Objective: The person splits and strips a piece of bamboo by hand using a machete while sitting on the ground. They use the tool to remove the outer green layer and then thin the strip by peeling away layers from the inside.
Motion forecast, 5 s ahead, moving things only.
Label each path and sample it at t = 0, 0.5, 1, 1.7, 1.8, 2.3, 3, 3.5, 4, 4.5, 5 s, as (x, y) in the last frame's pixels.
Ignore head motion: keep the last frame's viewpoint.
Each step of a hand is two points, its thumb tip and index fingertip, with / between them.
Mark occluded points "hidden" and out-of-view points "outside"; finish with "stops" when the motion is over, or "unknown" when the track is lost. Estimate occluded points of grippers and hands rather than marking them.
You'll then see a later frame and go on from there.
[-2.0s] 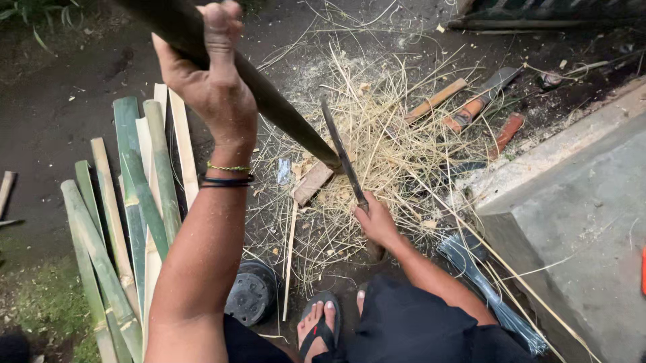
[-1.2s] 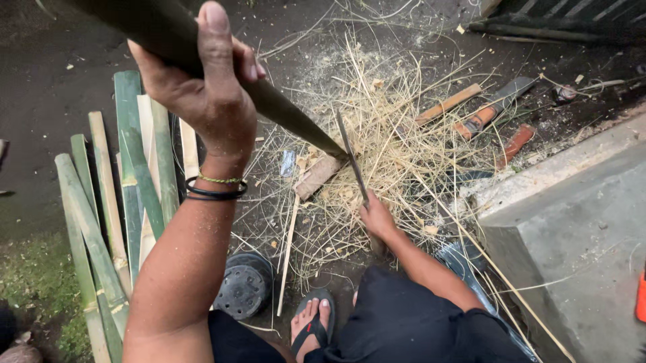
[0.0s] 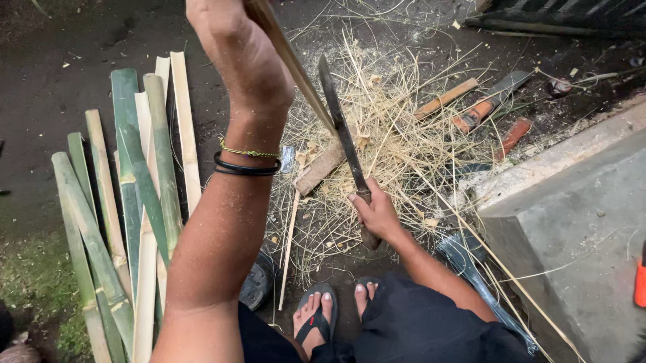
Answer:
split bamboo strip: (285, 52) (298, 70) (271, 75) (249, 85) (235, 90) (233, 80) (240, 68) (233, 72) (251, 91) (260, 108) (229, 107)
machete with wooden handle: (348, 149) (351, 130) (355, 163) (338, 150) (357, 178) (364, 186) (351, 178) (362, 195) (325, 165) (328, 165) (348, 173)
left hand: outside/(252, 8) outside/(284, 23) (204, 11)/(245, 29) (151, 27)/(212, 39) (137, 31)/(198, 43) (118, 24)/(182, 33) outside/(202, 19) (143, 8)/(183, 10) (204, 15)/outside (212, 58)/(179, 44) (148, 48)/(130, 40)
right hand: (352, 197)/(359, 194) (352, 189)/(359, 191) (354, 197)/(360, 193) (349, 201)/(354, 198) (359, 206)/(364, 196) (367, 218)/(372, 208) (347, 204)/(352, 195) (362, 222)/(368, 215) (343, 214)/(350, 213) (345, 207)/(350, 199) (356, 208)/(361, 198)

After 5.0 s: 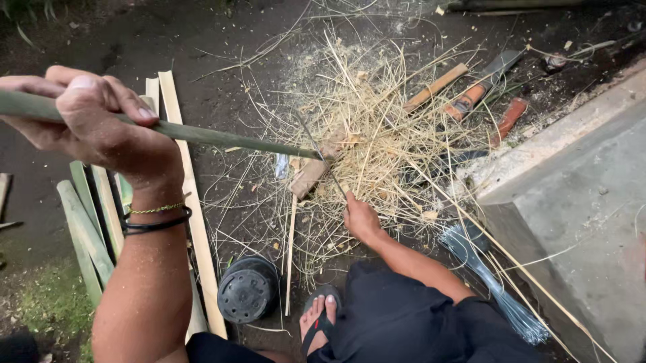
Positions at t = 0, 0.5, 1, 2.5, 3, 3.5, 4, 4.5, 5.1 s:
split bamboo strip: (172, 130) (177, 136) (192, 144) (180, 163) (154, 161) (217, 143) (288, 147) (325, 176) (310, 187)
machete with wooden handle: (331, 175) (341, 182) (331, 175) (333, 192) (352, 191) (392, 122) (414, 116) (428, 124) (339, 181)
left hand: (75, 83)/(52, 78) (103, 92)/(66, 84) (138, 115)/(110, 111) (131, 143)/(109, 127) (91, 129)/(68, 127) (270, 110)/(263, 107) (331, 257)/(334, 228) (260, 221)/(257, 198) (282, 232)/(280, 220)
right hand: (343, 210)/(347, 199) (349, 207)/(350, 193) (349, 212)/(351, 200) (355, 230)/(355, 213) (361, 224)/(360, 206) (382, 157)/(384, 138) (397, 127)/(393, 124) (408, 141)/(413, 132) (373, 206)/(372, 202)

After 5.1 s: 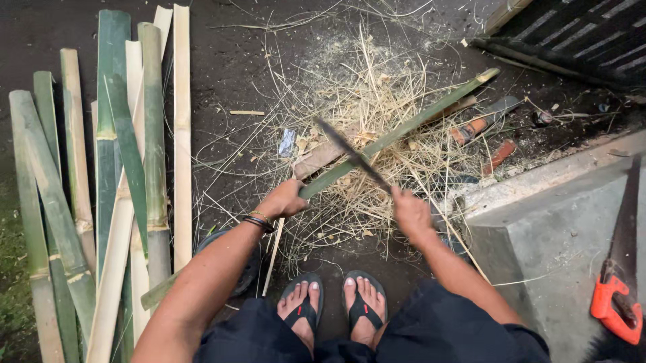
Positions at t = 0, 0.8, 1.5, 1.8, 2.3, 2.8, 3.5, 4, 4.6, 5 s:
split bamboo strip: (343, 168) (339, 172) (344, 168) (345, 166) (341, 165) (354, 176) (331, 186) (312, 193) (378, 180) (374, 176)
machete with wooden handle: (368, 169) (376, 162) (353, 179) (342, 177) (386, 152) (449, 200) (374, 174) (404, 198) (448, 233) (434, 208)
left hand: (306, 206)/(303, 195) (304, 209)/(299, 197) (297, 199)/(296, 190) (295, 197)/(296, 189) (295, 191)/(295, 187) (303, 213)/(301, 197) (287, 181)/(286, 166) (299, 215)/(304, 198) (303, 221)/(307, 201) (297, 198)/(295, 189)
right hand: (396, 200)/(396, 196) (406, 194)/(404, 189) (397, 199)/(396, 195) (390, 195)/(387, 190) (407, 187)/(407, 181) (421, 223)/(433, 219) (368, 172)/(384, 164) unknown

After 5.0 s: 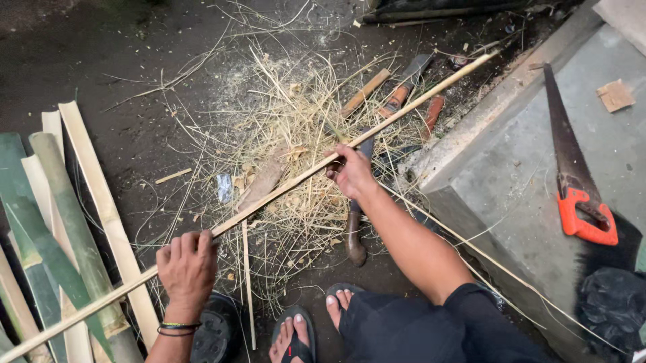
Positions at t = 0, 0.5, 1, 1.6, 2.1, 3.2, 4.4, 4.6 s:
split bamboo strip: (283, 190) (288, 189) (267, 188) (257, 196) (260, 196) (269, 199) (245, 245) (239, 249)
machete with wooden handle: (357, 197) (357, 197) (364, 188) (267, 221) (292, 191) (340, 143) (329, 167) (385, 133)
left hand: (209, 241)/(203, 233) (213, 250)/(206, 243) (213, 253)/(205, 246) (215, 254)/(205, 248) (215, 256)/(207, 248) (220, 262)/(212, 256) (156, 348)/(149, 325) (152, 350)/(145, 326)
right hand: (336, 147)/(337, 150) (345, 168)/(341, 161) (356, 226)/(368, 212) (305, 240)/(315, 224) (316, 212)/(329, 209) (353, 175)/(361, 178) (355, 181)/(367, 182) (386, 154)/(398, 158)

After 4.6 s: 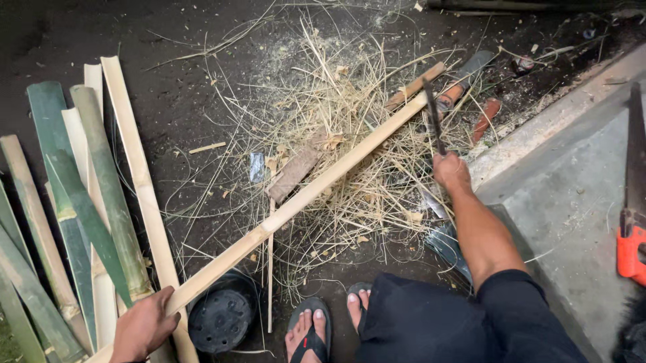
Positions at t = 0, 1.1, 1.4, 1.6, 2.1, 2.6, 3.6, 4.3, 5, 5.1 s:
split bamboo strip: (266, 229) (285, 212) (288, 210) (288, 213) (299, 209) (301, 207) (302, 215) (355, 161) (349, 165) (345, 168)
machete with wooden handle: (437, 133) (367, 165) (389, 150) (318, 201) (337, 193) (340, 200) (321, 216) (353, 180) (372, 174) (353, 185)
left hand: (177, 315)/(171, 291) (222, 272)/(212, 260) (221, 267)/(218, 260) (221, 268)/(218, 262) (224, 274)/(221, 266) (234, 271)/(229, 264) (238, 285)/(232, 273) (286, 240)/(282, 219) (215, 325)/(191, 287) (212, 322)/(189, 289)
right hand: (432, 155)/(443, 161) (382, 197)/(389, 189) (389, 171)/(387, 176) (343, 219)/(348, 220) (348, 222)/(352, 225) (352, 223)/(353, 230) (338, 249)/(343, 250) (364, 209)/(368, 213) (371, 198)/(374, 203) (358, 212)/(363, 217)

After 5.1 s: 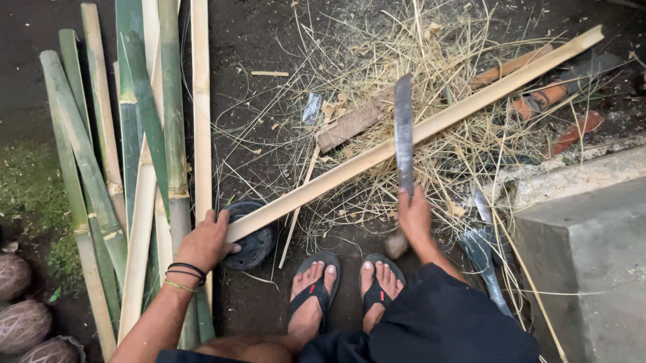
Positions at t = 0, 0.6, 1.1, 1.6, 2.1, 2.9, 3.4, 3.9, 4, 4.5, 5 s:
split bamboo strip: (404, 142) (407, 145) (403, 151) (346, 134) (370, 82) (381, 66) (384, 68) (385, 67) (382, 76) (388, 85) (380, 79)
machete with wooden handle: (405, 161) (397, 171) (354, 194) (338, 174) (400, 89) (364, 125) (319, 180) (339, 157) (377, 121) (326, 179) (338, 169)
left hand: (237, 248)/(225, 214) (236, 250)/(224, 236) (246, 245)/(234, 232) (187, 287)/(170, 277) (276, 193)/(263, 185) (281, 202)/(269, 198) (286, 203)/(272, 195) (291, 210)/(270, 198) (288, 223)/(274, 201) (283, 236)/(287, 212) (239, 193)/(287, 210)
right hand: (402, 191)/(404, 196) (400, 202)/(402, 205) (369, 227)/(373, 228) (350, 205)/(356, 208) (399, 115)/(403, 123) (363, 157)/(368, 164) (340, 200)/(346, 201) (352, 183)/(356, 188) (382, 146)/(383, 152) (348, 199)/(355, 200) (344, 207)/(351, 209)

